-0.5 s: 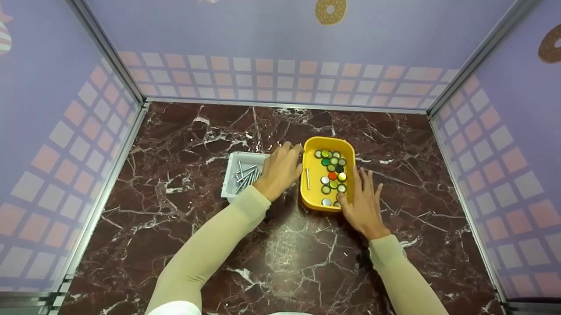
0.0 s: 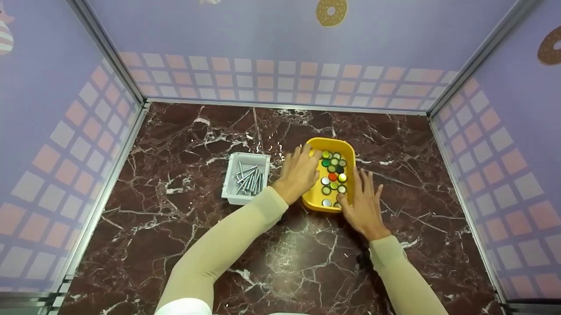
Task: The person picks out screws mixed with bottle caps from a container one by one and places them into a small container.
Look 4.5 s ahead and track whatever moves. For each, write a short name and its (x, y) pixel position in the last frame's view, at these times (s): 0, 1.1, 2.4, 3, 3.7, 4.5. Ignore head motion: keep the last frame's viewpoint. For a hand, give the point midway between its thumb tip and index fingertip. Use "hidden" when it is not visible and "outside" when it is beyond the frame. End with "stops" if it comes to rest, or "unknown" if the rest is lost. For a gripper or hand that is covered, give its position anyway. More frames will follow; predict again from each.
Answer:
silver metal screw: hidden hidden hidden hidden (329, 175) (307, 171)
left hand: (316, 159) (323, 171) (322, 177) (325, 179) (329, 176) (308, 169)

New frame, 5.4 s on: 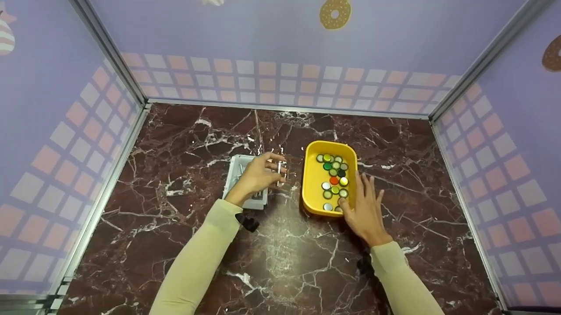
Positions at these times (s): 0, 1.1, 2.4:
silver metal screw: (280, 168) (248, 164) hidden
left hand: (281, 165) (250, 163) (244, 166)

